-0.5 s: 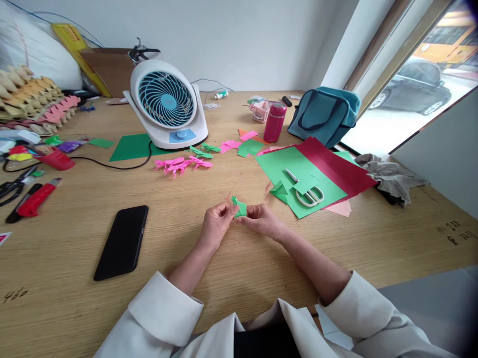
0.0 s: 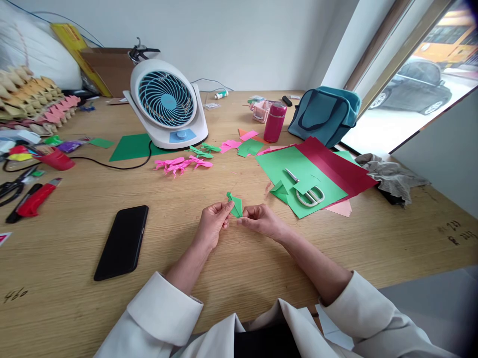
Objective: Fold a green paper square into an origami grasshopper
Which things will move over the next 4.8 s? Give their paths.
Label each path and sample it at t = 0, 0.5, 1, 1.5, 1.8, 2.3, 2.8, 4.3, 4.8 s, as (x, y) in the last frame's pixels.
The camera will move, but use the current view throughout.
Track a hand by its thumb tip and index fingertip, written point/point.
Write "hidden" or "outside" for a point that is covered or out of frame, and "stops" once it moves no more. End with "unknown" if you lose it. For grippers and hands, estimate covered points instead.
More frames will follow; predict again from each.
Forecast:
folded green paper origami: (236, 206) (237, 202) (237, 201) (238, 203) (237, 204) (235, 206) (236, 211) (244, 230) (245, 228)
left hand: (238, 203)/(230, 214) (243, 209)/(232, 217) (244, 209)/(234, 218) (237, 203)/(229, 215) (232, 200)/(231, 211) (237, 204)/(234, 209) (236, 202)/(235, 212) (243, 232)/(246, 228) (244, 232)/(244, 233)
right hand: (235, 222)/(248, 225) (235, 219)/(249, 223) (235, 218)/(248, 222) (234, 222)/(249, 225) (235, 222)/(249, 225) (235, 220)/(244, 225) (245, 212)/(239, 208) (250, 228)/(246, 228) (250, 223)/(252, 227)

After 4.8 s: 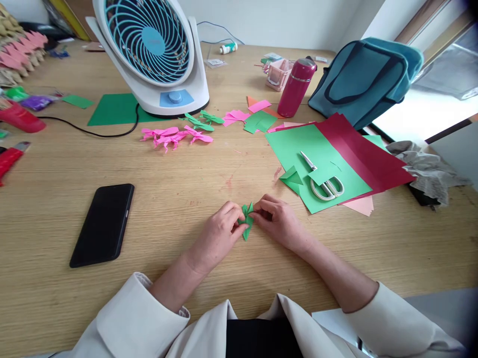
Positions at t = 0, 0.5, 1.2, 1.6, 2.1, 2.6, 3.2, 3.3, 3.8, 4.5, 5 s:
left hand: (245, 224)/(244, 226) (244, 225)/(248, 227) (237, 231)/(251, 219) (237, 231)/(250, 218) (236, 233)/(251, 219) (237, 232)/(250, 218) (241, 237)/(251, 218) (246, 240)/(251, 218) (248, 239)/(251, 219) (244, 240)/(250, 218) (242, 239)/(252, 216)
right hand: (253, 214)/(255, 219) (253, 211)/(252, 210) (254, 210)/(248, 212) (255, 210)/(248, 211) (255, 211)/(247, 211) (256, 212)/(247, 211) (263, 225)/(248, 217) (262, 225)/(248, 216) (261, 225)/(251, 221) stops

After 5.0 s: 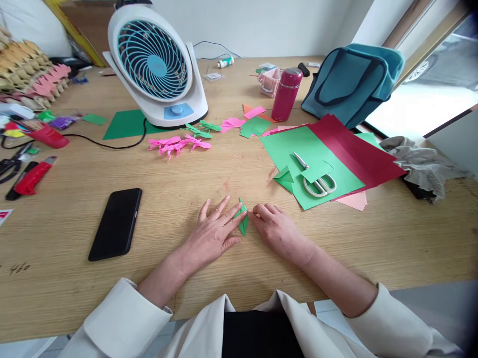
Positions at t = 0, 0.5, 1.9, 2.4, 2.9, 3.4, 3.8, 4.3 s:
left hand: (239, 235)/(248, 213) (244, 228)/(245, 212) (235, 215)/(237, 217) (235, 213)/(236, 217) (228, 228)/(244, 216) (227, 230)/(242, 217) (233, 230)/(240, 216) (235, 230)/(244, 208)

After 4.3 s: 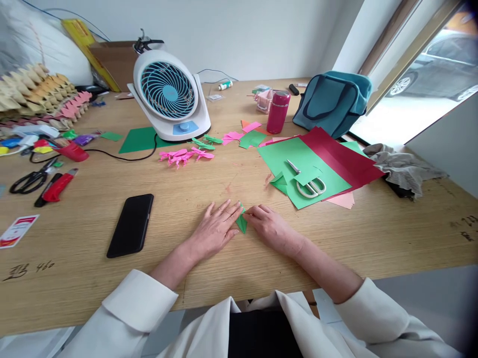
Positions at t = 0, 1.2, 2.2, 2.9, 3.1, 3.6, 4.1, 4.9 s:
folded green paper origami: (241, 220) (243, 220) (240, 214) (242, 204) (243, 204) (245, 205) (244, 210) (247, 207)
left hand: (237, 229)/(244, 209) (237, 230)/(245, 209) (237, 223)/(242, 202) (242, 200)/(238, 201) (243, 202)/(238, 201) (246, 207)/(242, 206) (246, 214)/(237, 216) (245, 205)/(241, 212)
right hand: (250, 223)/(243, 220) (255, 231)/(238, 224) (252, 242)/(240, 226) (248, 203)/(246, 195) (245, 202)/(246, 202) (245, 202)/(248, 207) (243, 211)/(247, 211) (245, 207)/(251, 210)

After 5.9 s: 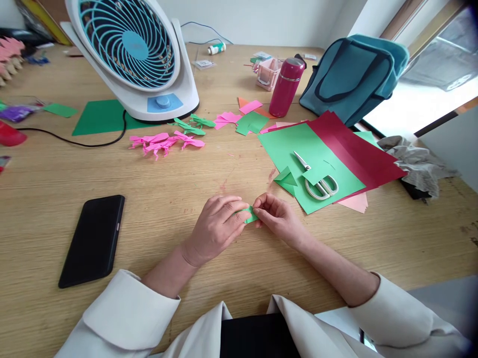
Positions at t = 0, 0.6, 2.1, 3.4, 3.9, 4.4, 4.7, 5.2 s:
left hand: (243, 221)/(251, 217) (240, 216)/(243, 220) (241, 229)/(246, 228) (240, 221)/(241, 229) (239, 222)/(239, 227) stops
right hand: (252, 208)/(255, 209) (256, 211)/(253, 213) (249, 226)/(250, 230) (259, 221)/(261, 227) (261, 221)/(263, 227) (271, 226)/(268, 230) (265, 236)/(247, 225) (267, 237)/(249, 226)

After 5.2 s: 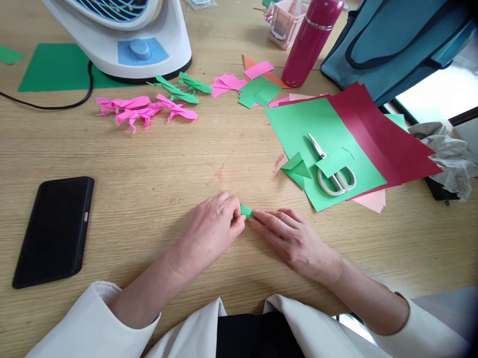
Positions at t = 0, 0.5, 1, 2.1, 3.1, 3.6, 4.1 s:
folded green paper origami: (246, 211) (245, 211) (245, 212) (241, 212) (233, 212) stops
left hand: (235, 216)/(235, 221) (235, 216)/(234, 220) (234, 227)/(248, 215) (252, 260)/(252, 217) (231, 239)/(235, 199) (221, 233)/(238, 224) (231, 236)/(240, 225)
right hand: (268, 238)/(248, 224) (267, 236)/(251, 220) (266, 234)/(251, 219) (277, 237)/(262, 220) (262, 235)/(241, 222) (257, 235)/(238, 221) (256, 235)/(237, 220)

